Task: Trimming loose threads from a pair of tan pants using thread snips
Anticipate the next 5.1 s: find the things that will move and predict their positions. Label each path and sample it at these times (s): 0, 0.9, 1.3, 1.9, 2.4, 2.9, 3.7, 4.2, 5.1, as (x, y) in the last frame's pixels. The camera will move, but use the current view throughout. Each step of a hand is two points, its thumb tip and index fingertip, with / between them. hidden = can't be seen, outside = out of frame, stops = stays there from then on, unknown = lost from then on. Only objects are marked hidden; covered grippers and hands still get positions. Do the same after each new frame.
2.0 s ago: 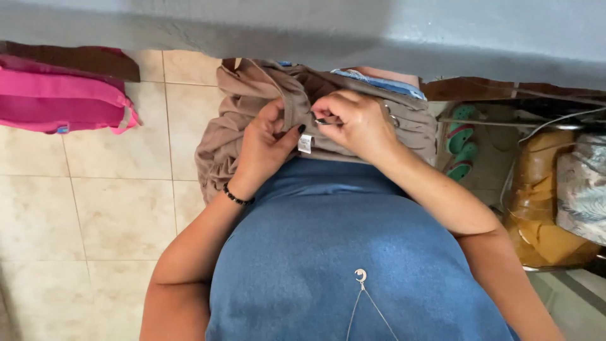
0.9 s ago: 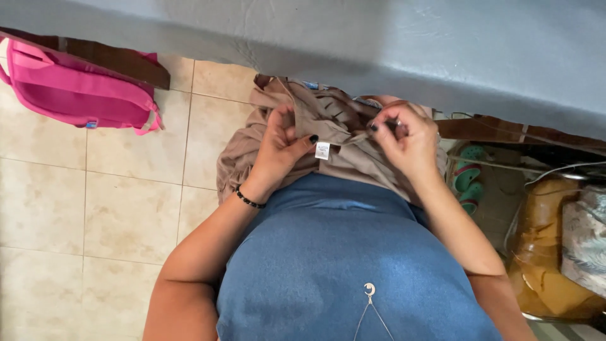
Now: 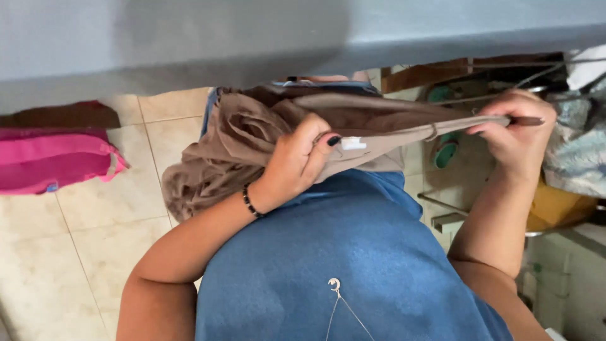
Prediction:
tan pants: (308, 109) (313, 136) (323, 135) (319, 133) (320, 134) (319, 134) (323, 141) (327, 142) (330, 141)
metal thread snips: (524, 120) (370, 104) (385, 119) (378, 116) (404, 95) (376, 134) (384, 133) (374, 131) (377, 126)
left hand: (332, 138)/(329, 140) (336, 103)/(328, 108) (330, 116)/(327, 117) (339, 107)/(344, 108) (341, 115)/(351, 98) (304, 140)/(312, 117) (351, 124)/(348, 112) (347, 122)/(349, 111) (352, 122)/(356, 112)
right hand: (469, 130)/(480, 118) (372, 111)/(373, 104) (370, 120)/(379, 118) (359, 120)/(364, 118) (386, 101)/(390, 99) (364, 136)/(362, 132) (371, 134)/(371, 133) (364, 131)/(363, 131) (366, 130)/(364, 127)

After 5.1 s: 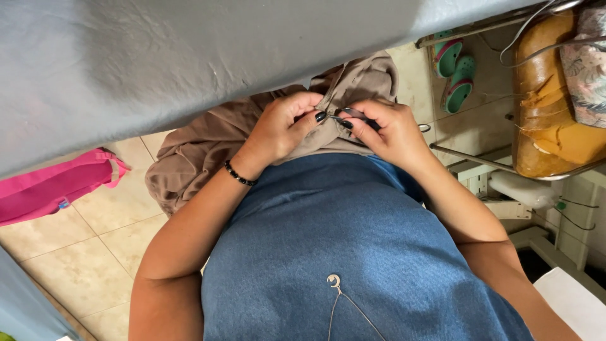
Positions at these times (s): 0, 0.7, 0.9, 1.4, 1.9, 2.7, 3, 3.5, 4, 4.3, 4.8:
tan pants: (308, 142) (302, 142) (308, 139) (309, 141) (305, 145) (311, 144) (319, 144) (323, 141) (308, 126) (310, 115) (319, 131)
metal thread snips: (360, 117) (360, 128) (358, 134) (370, 125) (367, 124) (366, 126) (387, 113) (462, 78) (475, 108) (503, 85) (386, 77)
left hand: (329, 117)/(334, 102) (329, 114)/(325, 105) (335, 106)/(333, 98) (332, 116)/(326, 101) (331, 113)/(325, 103) (332, 116)/(326, 106) (333, 117)/(328, 108) (333, 118)/(342, 101) (265, 176)/(296, 166) (327, 159)/(317, 151) (327, 119)/(322, 103)
right hand: (347, 123)/(345, 119) (350, 131)/(348, 129) (352, 137)/(345, 135) (358, 129)/(355, 126) (356, 129)/(354, 127) (354, 130)/(352, 126) (370, 119)/(365, 119) (447, 81)/(445, 71) (448, 133)/(444, 120) (481, 84)/(495, 81) (386, 84)/(386, 74)

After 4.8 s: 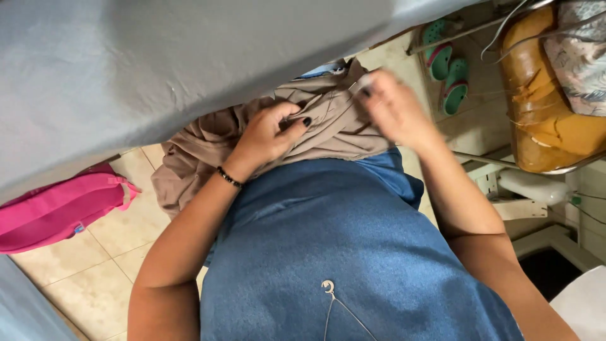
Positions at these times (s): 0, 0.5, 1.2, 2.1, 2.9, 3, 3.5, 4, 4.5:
tan pants: (303, 140) (299, 143) (301, 149) (300, 149) (300, 149) (300, 149) (300, 150) (303, 148) (294, 109)
metal thread snips: (362, 86) (370, 147) (340, 129) (340, 128) (339, 128) (339, 128) (339, 130) (427, 83) (348, 130)
left hand: (308, 129)/(304, 114) (319, 119)/(320, 114) (314, 123)/(317, 127) (312, 127)/(316, 131) (313, 126)/(316, 129) (312, 126)/(315, 129) (312, 127)/(315, 129) (310, 127)/(295, 138) (315, 133)/(318, 130)
right hand: (361, 92)/(362, 84) (357, 149)/(353, 151) (328, 130)/(328, 133) (328, 131)/(328, 132) (328, 132)/(328, 133) (328, 132)/(328, 133) (327, 133)/(327, 133) (426, 83)/(421, 89) (337, 132)/(336, 132)

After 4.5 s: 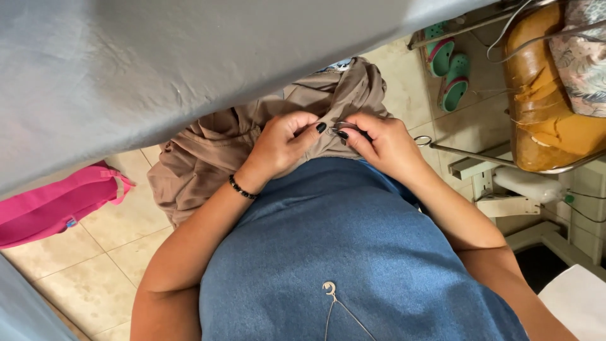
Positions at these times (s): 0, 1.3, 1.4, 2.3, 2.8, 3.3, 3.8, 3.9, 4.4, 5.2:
tan pants: (298, 104) (292, 105) (292, 106) (292, 106) (289, 107) (289, 108) (293, 107) (296, 107) (312, 126) (297, 137)
metal thread snips: (355, 129) (352, 131) (352, 131) (351, 128) (356, 117) (391, 95) (467, 85) (395, 105) (426, 83) (366, 119)
left hand: (319, 130)/(322, 127) (320, 133)/(323, 126) (320, 133)/(324, 127) (319, 132)/(323, 127) (322, 128)/(324, 123) (323, 132)/(326, 127) (317, 128)/(307, 141) (329, 142)/(327, 121) (312, 143)/(307, 131) (329, 105)/(325, 101)
right hand: (344, 130)/(343, 130) (341, 133)/(342, 132) (341, 134)/(342, 132) (339, 131)/(339, 135) (347, 118)/(345, 123) (384, 98)/(378, 98) (463, 87)/(457, 64) (372, 111)/(367, 91) (407, 104)/(406, 87) (343, 130)/(338, 115)

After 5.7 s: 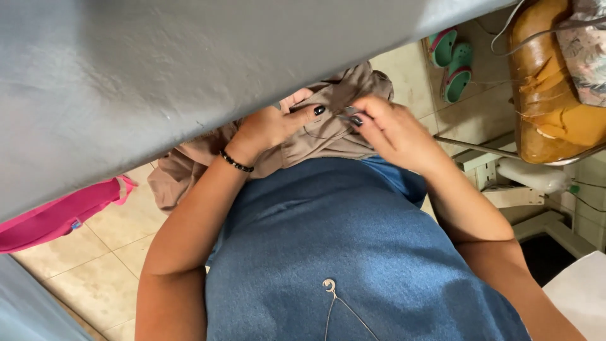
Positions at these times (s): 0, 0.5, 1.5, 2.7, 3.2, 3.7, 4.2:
metal thread snips: (356, 113) (338, 122) (340, 120) (337, 122) (352, 142) (385, 155) (389, 97)
left hand: (336, 106)/(327, 90) (328, 116)/(324, 98) (323, 114)/(325, 103) (331, 125)/(327, 94) (330, 117)/(327, 94) (323, 108)/(323, 100) (352, 83)/(321, 71)
right hand: (357, 121)/(352, 117) (334, 129)/(337, 133) (337, 126)/(341, 130) (334, 128)/(337, 127) (321, 147)/(329, 130) (358, 162)/(360, 160) (390, 114)/(383, 98)

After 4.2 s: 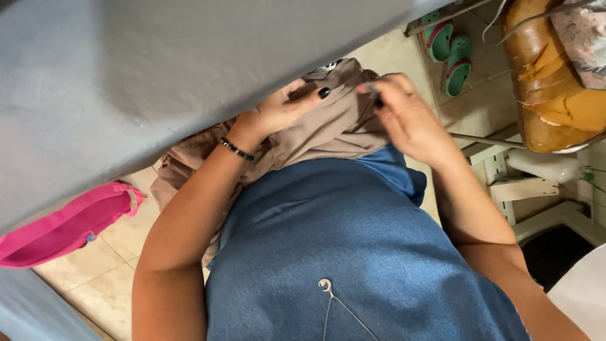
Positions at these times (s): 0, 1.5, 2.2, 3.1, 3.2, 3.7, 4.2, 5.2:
metal thread snips: (373, 94) (350, 114) (369, 107) stops
left hand: (335, 83)/(308, 73) (333, 100)/(328, 86) (330, 96)/(331, 89) (328, 105)/(330, 89) (328, 105)/(331, 89) (329, 110)/(331, 95) stops
right hand: (376, 110)/(367, 95) (342, 122)/(342, 114) (355, 110)/(356, 105) (352, 115)/(354, 109) stops

